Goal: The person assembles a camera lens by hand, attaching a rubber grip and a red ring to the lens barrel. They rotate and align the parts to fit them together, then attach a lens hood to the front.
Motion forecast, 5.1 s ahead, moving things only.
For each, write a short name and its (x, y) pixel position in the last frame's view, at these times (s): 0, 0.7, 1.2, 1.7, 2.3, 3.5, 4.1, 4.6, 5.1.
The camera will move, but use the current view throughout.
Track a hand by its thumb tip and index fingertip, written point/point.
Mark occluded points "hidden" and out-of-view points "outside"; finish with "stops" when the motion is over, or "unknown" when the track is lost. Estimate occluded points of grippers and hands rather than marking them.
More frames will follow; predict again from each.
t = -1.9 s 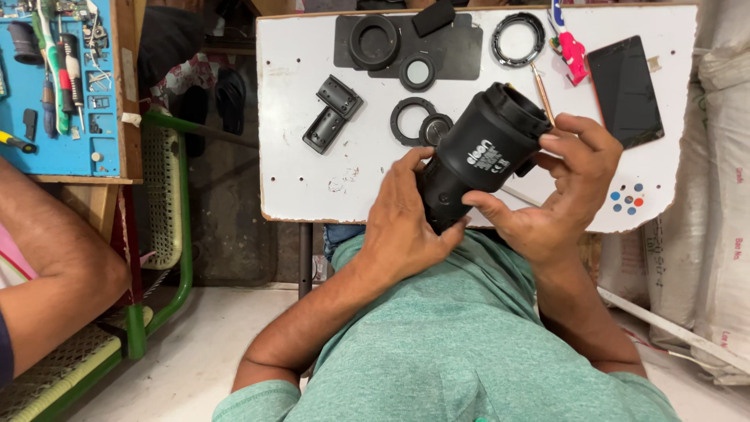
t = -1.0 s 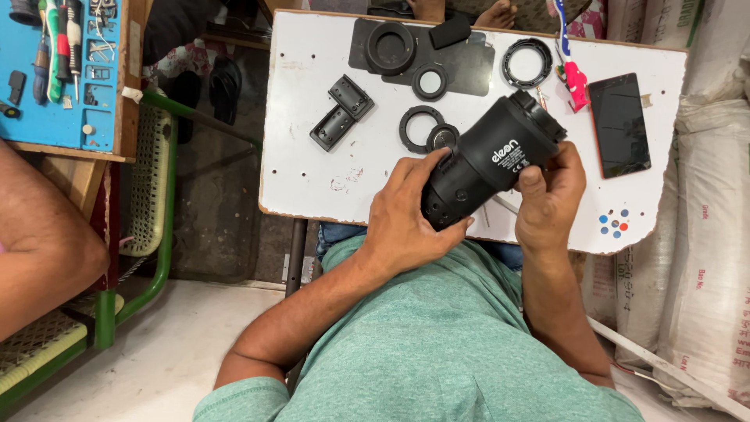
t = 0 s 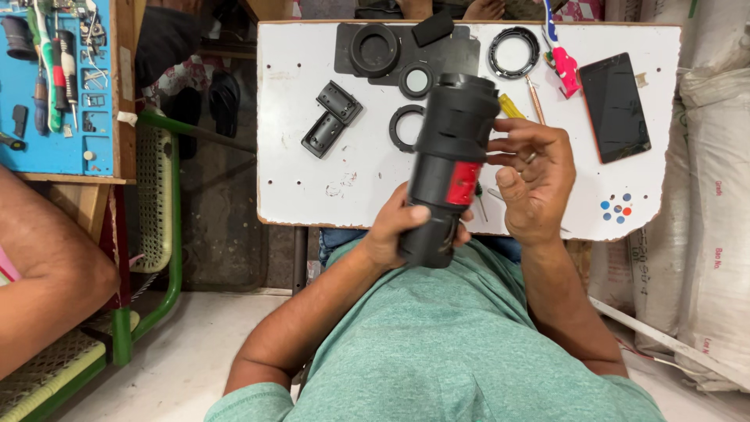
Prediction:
black cylindrical barrel with red band: (448, 173) (443, 187) (461, 195) (446, 196) (454, 203) (440, 224) (453, 234) (446, 194) (450, 191)
black rubber sleeve with white logo: (456, 127) (458, 144) (475, 166) (462, 171) (469, 184) (455, 194) (504, 180) (611, 101) (558, 113)
left hand: (424, 213)/(460, 188) (399, 209)/(463, 217) (463, 259)/(449, 185) (452, 254)/(444, 197) (458, 260)/(448, 189) (407, 279)/(463, 253) (418, 279)/(473, 256) (457, 254)/(459, 196) (459, 249)/(443, 188)
right hand: (502, 172)/(517, 133) (493, 162)/(509, 123) (507, 171)/(522, 158) (481, 209)/(501, 181) (495, 204)/(511, 195) (501, 218)/(501, 194) (585, 155)/(573, 152) (667, 102)/(682, 104) (579, 156)/(585, 83)

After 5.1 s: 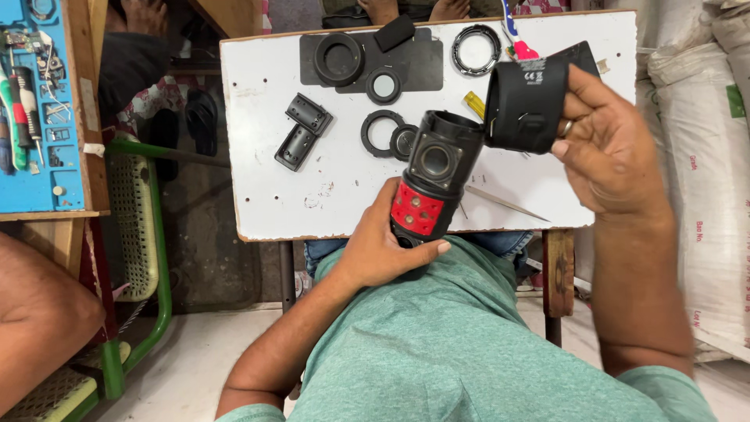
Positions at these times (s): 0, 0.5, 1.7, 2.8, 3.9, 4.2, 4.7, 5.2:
black cylindrical barrel with red band: (430, 191) (448, 203) (448, 216) (468, 215) (444, 209) (445, 209) (441, 205) (450, 209)
black rubber sleeve with white logo: (526, 105) (516, 131) (518, 131) (530, 129) (544, 99) (540, 87) (541, 139) (508, 97)
left hand: (444, 248)/(423, 189) (452, 257)/(428, 187) (427, 265)/(459, 211) (469, 268)/(443, 194) (446, 259)/(445, 202) (444, 254)/(447, 202) (440, 245)/(444, 197) (448, 259)/(446, 199)
right hand: (551, 146)/(549, 74) (538, 141)/(527, 87) (541, 143)/(542, 139) (557, 128)/(531, 116) (586, 82)/(566, 84) (580, 88)/(570, 81) (557, 91)/(551, 104) (526, 89)/(535, 110)

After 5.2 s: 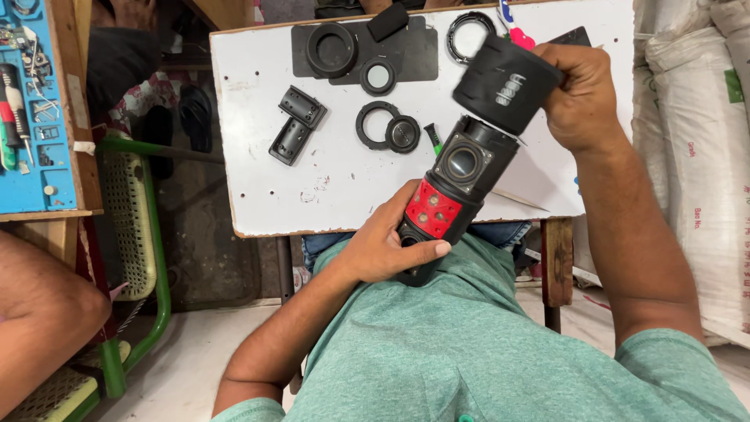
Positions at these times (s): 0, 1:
black rubber sleeve with white logo: (505, 86) (511, 114)
right hand: (522, 78)/(532, 99) (545, 126)/(521, 78)

